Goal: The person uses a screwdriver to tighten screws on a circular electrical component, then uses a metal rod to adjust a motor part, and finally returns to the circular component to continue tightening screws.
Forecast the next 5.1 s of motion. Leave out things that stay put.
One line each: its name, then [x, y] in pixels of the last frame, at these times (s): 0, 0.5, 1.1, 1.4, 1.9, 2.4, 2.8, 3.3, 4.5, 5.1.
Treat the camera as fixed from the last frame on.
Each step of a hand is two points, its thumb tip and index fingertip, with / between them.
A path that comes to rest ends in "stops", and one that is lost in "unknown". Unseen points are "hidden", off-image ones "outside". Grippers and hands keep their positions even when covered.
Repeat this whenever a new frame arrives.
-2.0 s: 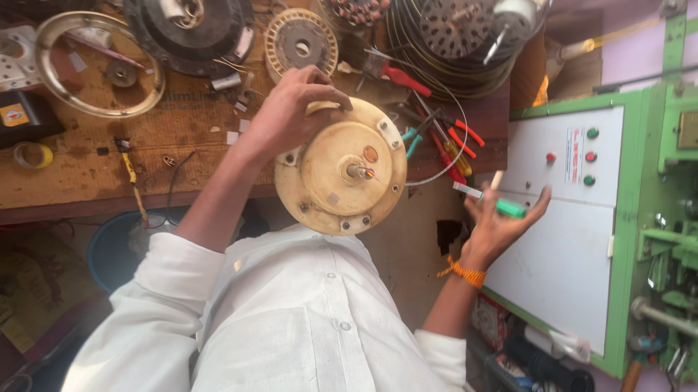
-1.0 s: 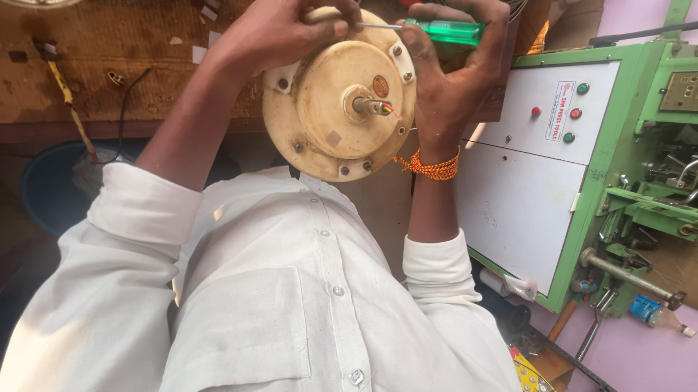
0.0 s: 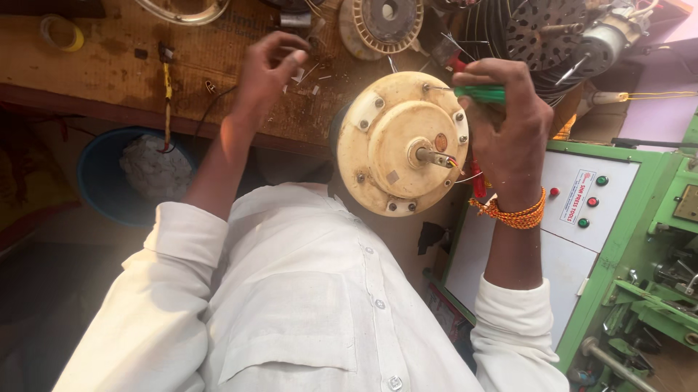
small green-handled screwdriver: [467, 93] [440, 59] [440, 42] [443, 57] [538, 191] [524, 218] [454, 219] [439, 249] [455, 252] [470, 235]
small metal screw: hidden hidden hidden hidden hidden hidden [285, 90] [428, 244] [446, 284] [476, 272]
left hand: [304, 56]/[306, 48] [258, 19]/outside [239, 6]/outside [256, 39]/[258, 32] [277, 37]/[283, 34] [276, 34]/[279, 29] [297, 74]/[294, 64] [410, 230]/[399, 219] [426, 273]/[418, 261] [450, 262]/[451, 256]
right hand: [458, 86]/[484, 58] [416, 57]/[440, 25] [424, 41]/[448, 3] [431, 59]/[457, 23] [579, 181]/[590, 177] [550, 213]/[561, 207] [450, 217]/[439, 200] [406, 243]/[424, 221] [431, 268]/[429, 260] [455, 263]/[447, 240]

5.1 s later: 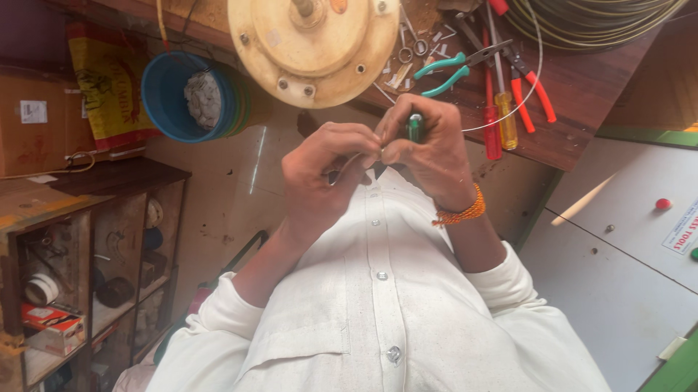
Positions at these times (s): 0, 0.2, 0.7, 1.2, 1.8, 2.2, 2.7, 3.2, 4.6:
round cream fan motor housing: [313, 33] [313, 33] [313, 33] [313, 33] [313, 33] [313, 33] [309, 1] [302, 7] [301, 17]
small green-handled screwdriver: [414, 128] [439, 134] [415, 128] [379, 65] [381, 67] [458, 107] [469, 174] [486, 100] [349, 46]
small metal screw: [380, 152] [397, 139] [364, 121] [316, 45] [323, 44] [327, 43] [327, 43] [327, 43] [333, 52]
left hand: [372, 153]/[367, 138] [379, 141]/[357, 116] [366, 127]/[314, 59] [154, 15]/outside [97, 7]/outside [312, 50]/[302, 36] [344, 54]/[355, 46] [337, 66]/[355, 37] [204, 5]/[223, 18]
right hand: [380, 156]/[388, 136] [405, 147]/[402, 121] [377, 133]/[374, 113] [350, 57]/[357, 43] [363, 56]/[370, 46] [442, 85]/[462, 71] [489, 159]/[511, 145] [493, 100]/[554, 82] [345, 44]/[347, 3]

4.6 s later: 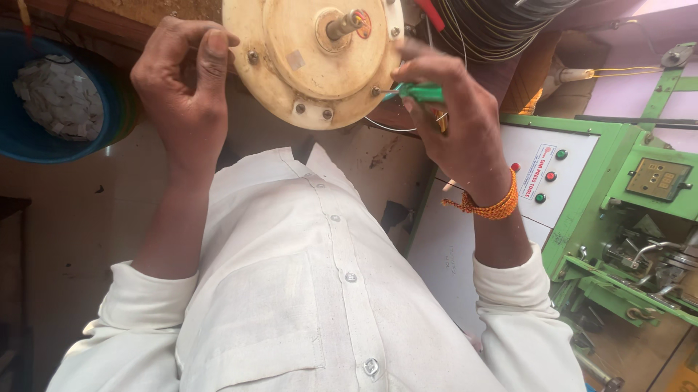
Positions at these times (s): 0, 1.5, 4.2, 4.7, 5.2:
round cream fan motor housing: [314, 46] [321, 25] [308, 59] [311, 61] [306, 64]
small green-handled screwdriver: [412, 93] [428, 105] [421, 39] stops
small metal screw: [375, 91] [370, 109] stops
left hand: [224, 36]/[234, 47] [354, 26]/[377, 3] outside outside outside
right hand: [398, 87]/[422, 56] [448, 99]/[446, 93] unknown

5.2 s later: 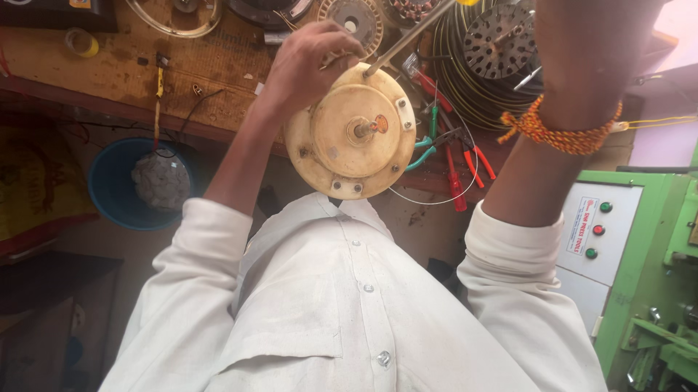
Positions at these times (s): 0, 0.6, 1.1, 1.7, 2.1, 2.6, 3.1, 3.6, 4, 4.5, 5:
round cream fan motor housing: [350, 132] [361, 147] [478, 131] [370, 78] stops
long yellow-handled screwdriver: [453, 3] [471, 64] outside [456, 127] [357, 126] [282, 125] [282, 77] [274, 61] [287, 72] [277, 114] [311, 169]
left hand: [356, 66]/[363, 55] [396, 149]/[403, 135] [533, 180]/[528, 165] [252, 340]/[241, 342] [205, 364]/[202, 360] [282, 265]/[277, 262] [275, 261]/[275, 258] [281, 263]/[283, 261] [278, 264]/[281, 262] [277, 272]/[279, 270] [232, 213]/[233, 209]
right hand: outside outside/[594, 2] [554, 118]/[526, 121] [352, 243]/[363, 237] [385, 202]/[385, 186] [289, 133]/[278, 116] [257, 60]/[262, 50] [250, 45]/[254, 40] [262, 52]/[267, 39] [264, 143]/[261, 132] [309, 155]/[302, 121]

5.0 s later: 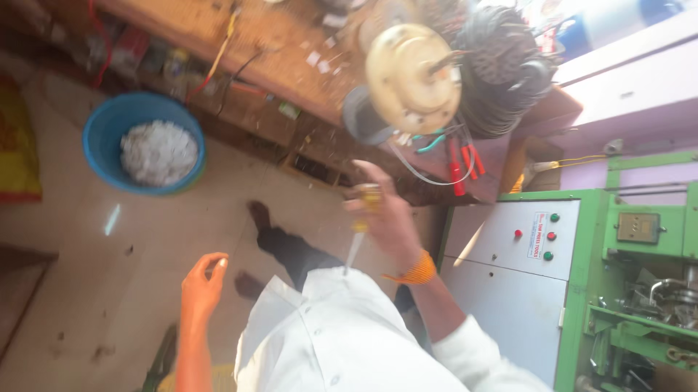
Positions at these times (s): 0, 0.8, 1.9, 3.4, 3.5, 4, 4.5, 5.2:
round cream fan motor housing: [414, 78] [414, 78] [415, 61] [433, 70] [438, 60] [406, 75] [422, 68] [424, 68]
long yellow-handled screwdriver: [361, 225] [585, 128] [554, 92] [592, 72] [591, 94] [610, 194] [545, 147] [564, 134]
small metal screw: hidden [469, 113] [471, 84] [510, 52] [500, 59] [488, 42] [477, 24] [477, 24]
left hand: [222, 262]/[222, 256] [447, 126]/[457, 113] [447, 105]/[448, 98] [451, 88]/[477, 23] [465, 65]/outside [427, 92]/[460, 73] [449, 72]/[439, 24] [441, 108]/[449, 107]
right hand: [360, 209]/[363, 170] [650, 114]/[684, 125] [593, 101]/[610, 97] outside/[668, 70] outside/[658, 108] [675, 221]/[641, 220] [650, 154]/[611, 162] [685, 156]/[642, 140]

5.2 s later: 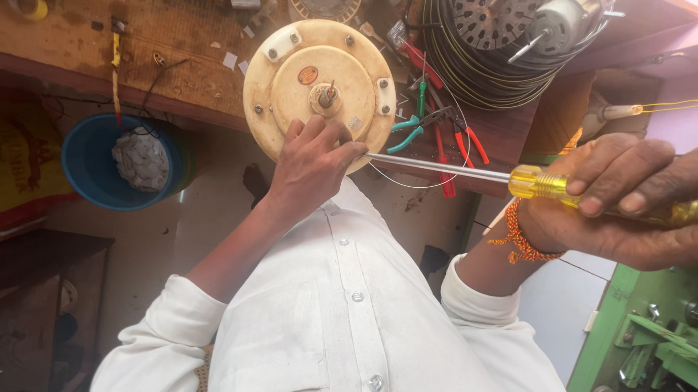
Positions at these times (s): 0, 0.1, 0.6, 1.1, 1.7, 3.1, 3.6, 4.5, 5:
round cream fan motor housing: [320, 96] [321, 95] [318, 98] [320, 98] [318, 103] [330, 111] [339, 94] [353, 84] [335, 97]
long yellow-handled screwdriver: [518, 181] [518, 179] [478, 181] [455, 153] [500, 136] [480, 181] [484, 153] [558, 178] [606, 223]
left hand: [348, 153]/[360, 149] [350, 152]/[361, 149] [353, 154]/[361, 151] [352, 158]/[360, 143] [350, 155]/[351, 146] [361, 129]/[370, 56] [371, 106]/[355, 32] [363, 91]/[380, 76] [358, 116]/[394, 58]
right hand: outside/[638, 201] outside/[641, 209] outside/[631, 199] [575, 179]/[595, 127] [540, 140]/[626, 99] [650, 243]/[611, 225] outside/[616, 174] outside/[673, 228] outside/[670, 275]

